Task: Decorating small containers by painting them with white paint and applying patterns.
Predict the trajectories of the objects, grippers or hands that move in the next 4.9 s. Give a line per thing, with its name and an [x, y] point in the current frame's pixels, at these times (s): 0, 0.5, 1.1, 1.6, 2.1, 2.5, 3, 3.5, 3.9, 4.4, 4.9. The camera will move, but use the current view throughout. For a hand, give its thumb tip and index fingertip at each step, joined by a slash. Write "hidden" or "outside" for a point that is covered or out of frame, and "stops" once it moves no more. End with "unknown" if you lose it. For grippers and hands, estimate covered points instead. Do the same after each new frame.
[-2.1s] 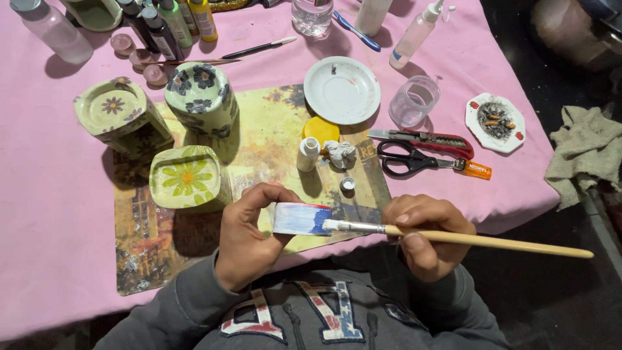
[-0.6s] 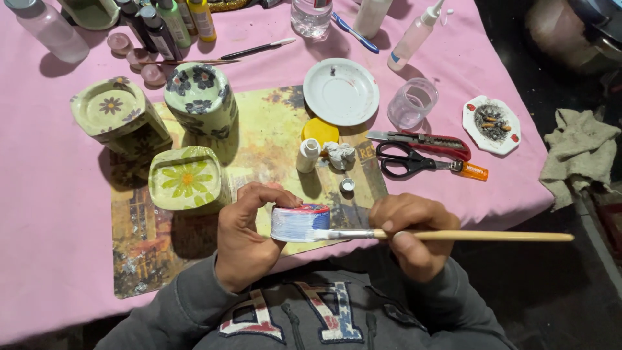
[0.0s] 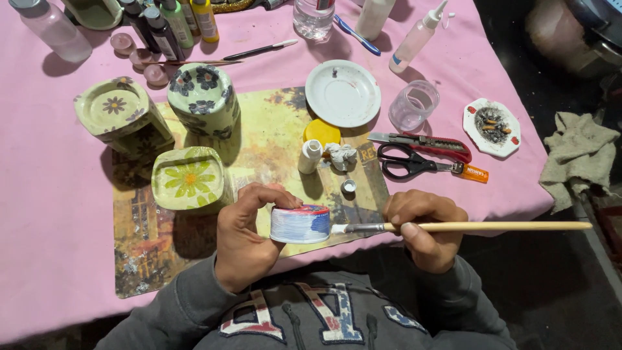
small round tin can: [300, 224] [297, 227] [304, 230] [304, 232] [304, 233] [307, 235] [304, 226] [308, 226] [305, 228] [307, 227] [300, 233]
long wooden paintbrush: [461, 227] [459, 229] [442, 256] [460, 247] [455, 235] [447, 238] [478, 249] [453, 257] [468, 246] [441, 255] [449, 240]
left hand: [293, 226]/[289, 208] [292, 229]/[288, 210] [296, 230]/[295, 212] [300, 235]/[294, 218] [302, 240]/[294, 217] [312, 247]/[297, 222] [296, 228]/[294, 213] [308, 232]/[301, 212] [299, 230]/[297, 213] [297, 229]/[297, 211] [302, 237]/[290, 217]
right hand: [407, 228]/[399, 221] [406, 229]/[398, 218] [386, 254]/[377, 244] [404, 242]/[396, 232] [403, 236]/[395, 226] [395, 236]/[386, 226] [404, 241]/[395, 228] [380, 243]/[373, 233] [405, 233]/[399, 222] [380, 248]/[372, 238] [408, 236]/[399, 224]

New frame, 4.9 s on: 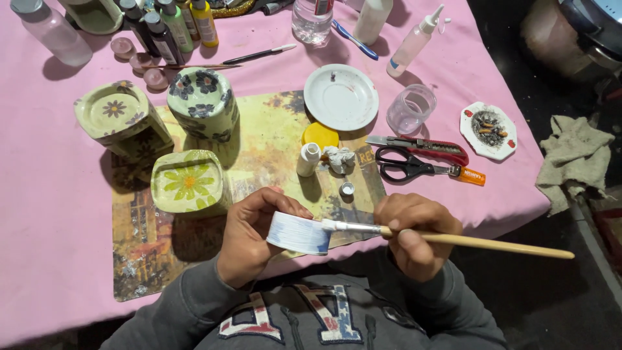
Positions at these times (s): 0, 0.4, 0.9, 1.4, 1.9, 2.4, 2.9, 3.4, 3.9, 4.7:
small round tin can: [299, 233] [298, 233] [294, 226] [291, 223] [286, 222] [281, 221] [283, 219] [283, 216] [287, 217] [294, 221]
long wooden paintbrush: [447, 239] [445, 239] [447, 235] [446, 236] [432, 238] [427, 241] [436, 247] [434, 251] [438, 252] [441, 258]
left hand: [301, 237]/[289, 217] [301, 236]/[288, 213] [295, 232]/[284, 206] [291, 235]/[284, 203] [284, 236]/[283, 201] [283, 236]/[277, 201] [282, 233]/[279, 196] [280, 230]/[276, 194] [284, 229]/[278, 196] [294, 234]/[285, 202]
right hand: [406, 235]/[398, 224] [404, 235]/[398, 225] [403, 234]/[393, 224] [404, 232]/[398, 223] [404, 233]/[398, 221] [391, 236]/[384, 227] [391, 239]/[386, 230] [388, 240]/[381, 231] [394, 242]/[387, 234] [395, 246]/[388, 238]

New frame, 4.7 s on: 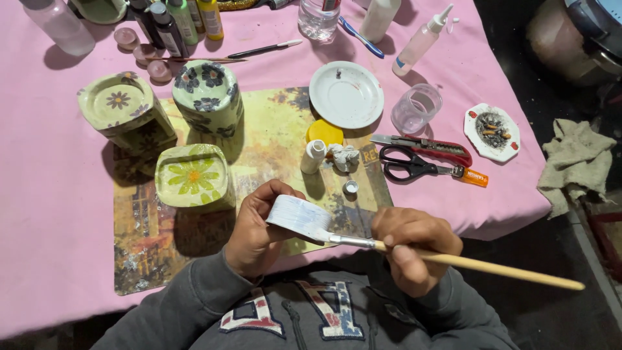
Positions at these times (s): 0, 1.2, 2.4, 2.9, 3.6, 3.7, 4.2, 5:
small round tin can: [298, 220] [299, 220] [292, 213] [294, 215] [294, 216] [294, 217] [295, 218] [305, 232]
long wooden paintbrush: [447, 260] [443, 266] [450, 260] [448, 260] [463, 262] [465, 262] [460, 256] [482, 244]
left hand: [299, 232]/[290, 200] [300, 233]/[292, 203] [290, 225]/[286, 193] [291, 225]/[287, 193] [290, 225]/[286, 195] [290, 224]/[286, 195] [292, 229]/[287, 196] [306, 238]/[296, 213]
right hand: [401, 247]/[394, 238] [395, 256]/[387, 243] [389, 253]/[383, 245] [402, 248]/[394, 237] [403, 256]/[390, 246] [402, 257]/[391, 246] [408, 247]/[396, 235] [415, 244]/[402, 231]

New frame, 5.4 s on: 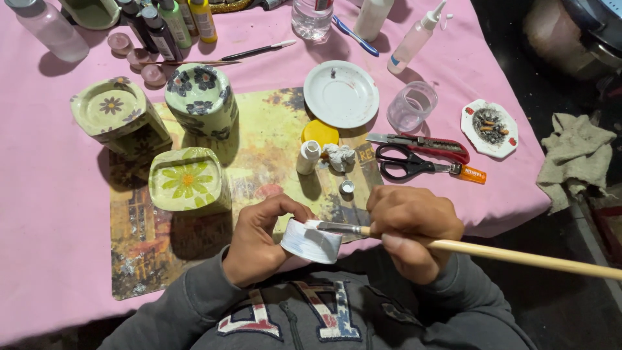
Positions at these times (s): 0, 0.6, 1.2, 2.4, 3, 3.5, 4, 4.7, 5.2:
small round tin can: [311, 241] [306, 236] [305, 230] [306, 227] [303, 231] [301, 231] [292, 223] [287, 209] [288, 209]
long wooden paintbrush: [466, 248] [460, 250] [474, 250] [472, 253] [478, 251] [464, 248] [471, 242] [447, 257] [446, 265]
left hand: [307, 245]/[305, 224] [302, 237]/[300, 221] [301, 228]/[300, 217] [290, 232]/[297, 217] [300, 236]/[299, 216] [302, 239]/[297, 212] [287, 233]/[289, 197] [285, 219]/[292, 179] [286, 220]/[297, 184]
right hand: [399, 242]/[387, 227] [404, 250]/[388, 232] [414, 249]/[402, 232] [400, 251]/[391, 235] [415, 247]/[401, 231] [413, 239]/[401, 224] [417, 241]/[403, 230] [396, 241]/[386, 231] [402, 244]/[394, 232]

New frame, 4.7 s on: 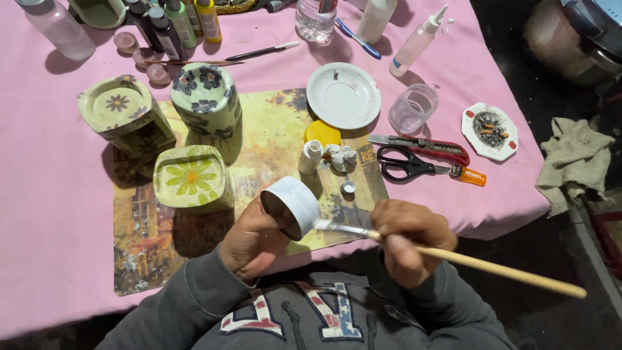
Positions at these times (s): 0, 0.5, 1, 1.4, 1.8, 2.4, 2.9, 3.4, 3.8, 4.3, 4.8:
small round tin can: [290, 208] [290, 209] [305, 229] [290, 210] [286, 195] [282, 212] stops
long wooden paintbrush: [448, 256] [447, 263] [455, 214] [452, 215] [446, 218] [397, 206] [394, 193] [390, 217] [397, 227] [399, 244] [398, 252]
left hand: [287, 218]/[294, 179] [288, 218]/[299, 184] [277, 235]/[296, 231] [281, 213]/[289, 201] [283, 203]/[288, 184] [277, 278]/[266, 254] [242, 299]/[241, 274] [232, 290]/[237, 268] [231, 289]/[239, 268] [233, 287]/[242, 266] [235, 286]/[242, 266]
right hand: [398, 239]/[388, 230] [404, 242]/[395, 230] [431, 208]/[426, 200] [428, 206]/[424, 196] [424, 212]/[418, 203] [350, 204]/[351, 197] [340, 203]/[340, 201] [332, 221]/[327, 224] [336, 224]/[334, 225] [340, 229]/[338, 228] [341, 231]/[340, 229]

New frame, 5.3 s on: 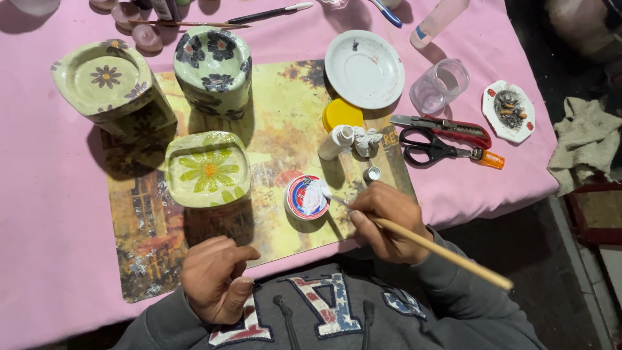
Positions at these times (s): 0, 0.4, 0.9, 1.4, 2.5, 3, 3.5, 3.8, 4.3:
long wooden paintbrush: [416, 238] [432, 172] [434, 168] [424, 175] [403, 217] [391, 235] [381, 239] [392, 178] [372, 255]
right hand: [356, 210]/[356, 208] [374, 176]/[370, 181] [376, 177]/[372, 181] [363, 188]/[362, 190] [350, 200]/[348, 192] [336, 212]/[333, 206] [325, 212]/[324, 206] [337, 183]/[336, 187] [330, 222]/[328, 208]

